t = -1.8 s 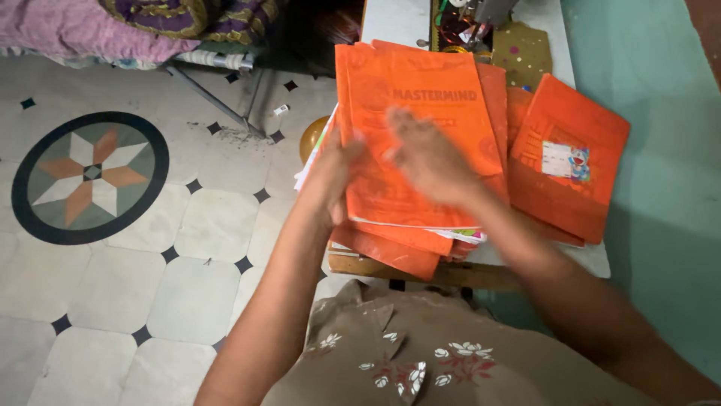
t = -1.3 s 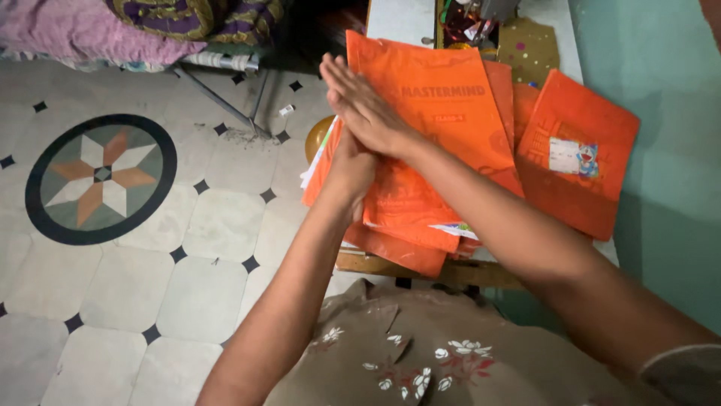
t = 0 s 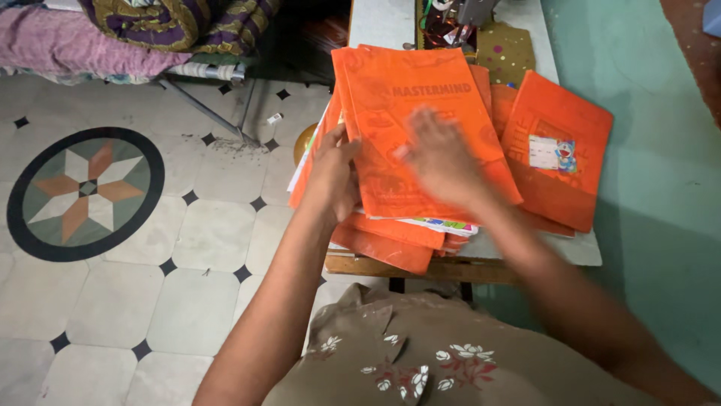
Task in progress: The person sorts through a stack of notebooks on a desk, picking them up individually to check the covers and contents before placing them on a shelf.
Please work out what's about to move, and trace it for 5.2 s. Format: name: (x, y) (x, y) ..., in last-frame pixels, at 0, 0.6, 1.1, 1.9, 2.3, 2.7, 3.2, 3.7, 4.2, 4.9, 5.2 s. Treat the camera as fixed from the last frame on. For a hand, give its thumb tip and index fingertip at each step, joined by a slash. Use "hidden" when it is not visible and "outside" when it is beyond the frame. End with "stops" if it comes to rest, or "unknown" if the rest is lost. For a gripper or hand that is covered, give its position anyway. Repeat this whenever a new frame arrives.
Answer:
orange Mastermind book: (422, 133) (484, 69) (416, 141) (402, 141) (409, 144) (414, 140) (404, 147) (400, 149) (411, 140) (494, 90) (404, 131)
left hand: (351, 133)/(359, 119) (339, 91)/(336, 56) (375, 164)/(376, 131) (361, 171)/(350, 131) (334, 142)/(364, 146) (367, 182)/(359, 140) (365, 184)/(361, 142) (362, 185)/(355, 142) (359, 180)/(350, 142) (376, 168)/(354, 124) (352, 204)/(320, 152)
right hand: (399, 148)/(417, 112) (487, 161)/(509, 108) (448, 193)/(430, 183) (441, 153)/(457, 115) (365, 159)/(355, 125) (378, 110)/(395, 80) (407, 58)/(426, 44) (383, 59)/(393, 42) (426, 175)/(437, 132) (564, 128)/(585, 89) (504, 164)/(493, 129)

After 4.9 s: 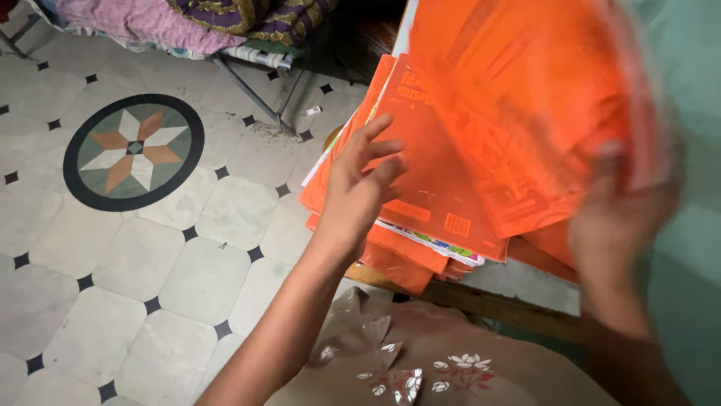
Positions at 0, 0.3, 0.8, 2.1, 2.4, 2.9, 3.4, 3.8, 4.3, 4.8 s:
orange Mastermind book: (530, 101) (432, 130) (341, 198) hidden hidden hidden hidden hidden hidden hidden
left hand: (399, 161)/(387, 118) (367, 185)/(348, 135) (286, 285)/(245, 204) unknown
right hand: (598, 149)/(626, 111) (528, 177)/(525, 141) (476, 214)/(456, 169) unknown

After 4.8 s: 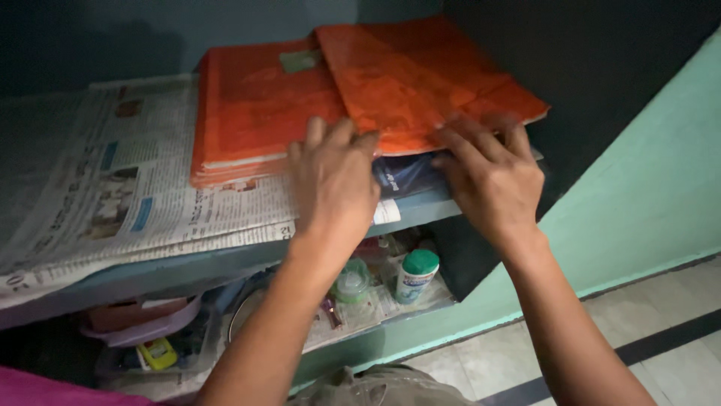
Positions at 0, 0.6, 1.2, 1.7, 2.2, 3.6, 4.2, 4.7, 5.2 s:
orange Mastermind book: (426, 81) (319, 106) (316, 93) (396, 72) (401, 75) (362, 124) hidden hidden hidden
left hand: (369, 180)/(373, 132) (212, 174)/(231, 152) (256, 187)/(241, 161) (353, 160)/(358, 126) (360, 169)/(361, 128) (514, 402)/(544, 350) unknown
right hand: (446, 160)/(443, 134) (358, 182)/(321, 148) (370, 176)/(320, 136) (458, 138)/(425, 108) (448, 143)/(424, 103) (518, 391)/(544, 340) unknown

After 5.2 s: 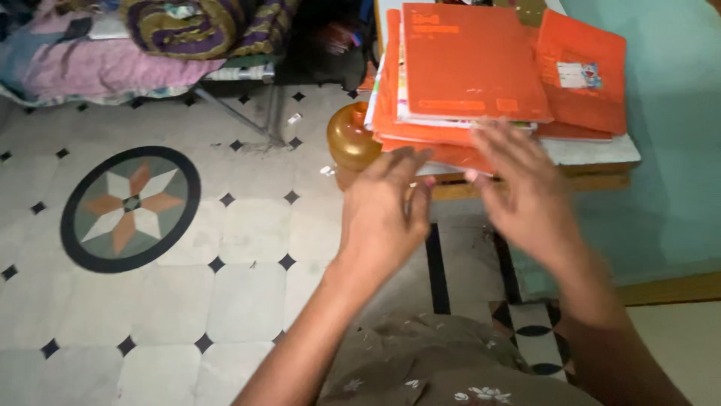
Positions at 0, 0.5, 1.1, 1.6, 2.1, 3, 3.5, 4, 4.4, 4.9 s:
orange Hindi textbook: (473, 63) (473, 63) (491, 96) (479, 105) (491, 106) (492, 113) (574, 60) (486, 107) (481, 105) (489, 109)
left hand: (427, 185)/(431, 150) (476, 99)/(442, 77) (447, 132)/(407, 110) (433, 124)/(406, 104) (405, 106)/(406, 104) (414, 103)/(403, 86) (434, 72)/(445, 80) (430, 115)/(416, 83) (422, 107)/(418, 79) (414, 89)/(421, 87)
right hand: (471, 177)/(474, 135) (550, 140)/(556, 110) (514, 108)/(524, 70) (486, 48)/(502, 30) (422, 113)/(412, 87) (489, 198)/(456, 174) (670, 67)/(669, 46) (536, 187)/(521, 179) (512, 139)/(526, 103) (451, 141)/(449, 109)

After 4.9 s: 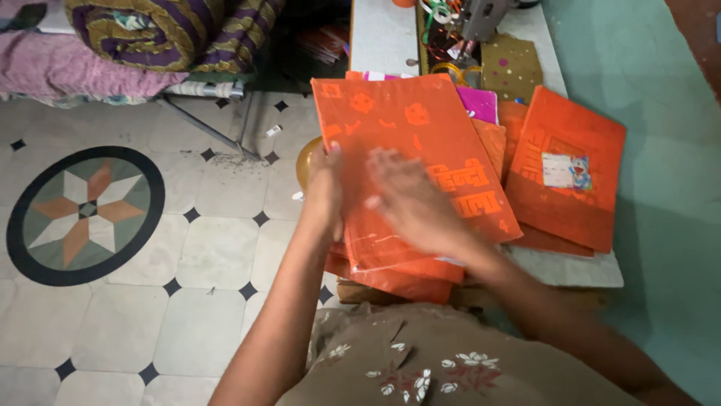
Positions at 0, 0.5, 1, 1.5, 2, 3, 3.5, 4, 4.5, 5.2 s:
orange Hindi textbook: (411, 169) (417, 168) (419, 167) (411, 168) (413, 167) (411, 151) (456, 160) outside hidden hidden
left hand: (333, 142)/(346, 136) (327, 141)/(345, 141) (351, 166)/(333, 131) (354, 166)/(336, 130) (346, 165)/(329, 129) (329, 145)/(330, 129) (371, 197)/(335, 140) outside unknown
right hand: (373, 200)/(377, 160) (361, 192)/(350, 159) (336, 139)/(322, 114) (362, 92)/(375, 75) (417, 90)/(434, 66) (371, 275)/(356, 219) (548, 194)/(554, 138) (405, 341)/(358, 276) unknown

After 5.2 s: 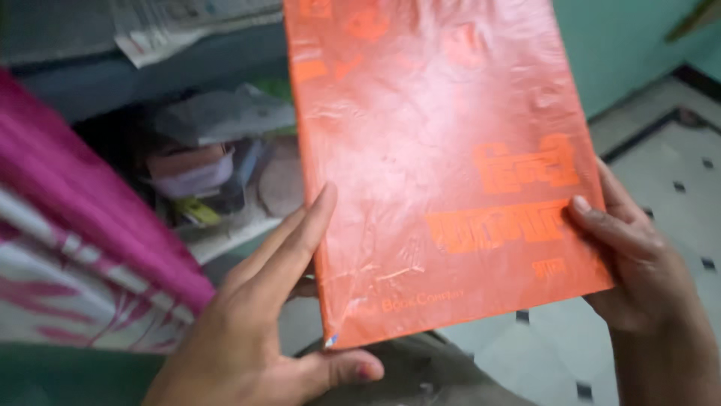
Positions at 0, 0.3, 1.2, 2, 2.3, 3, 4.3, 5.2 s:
orange Hindi textbook: (445, 152) outside outside outside outside outside hidden hidden
left hand: (380, 372)/(324, 181) (317, 133)/outside outside outside outside outside (632, 335)/outside unknown
right hand: (579, 197)/(559, 140) (457, 23)/outside outside outside outside outside (664, 376)/outside unknown

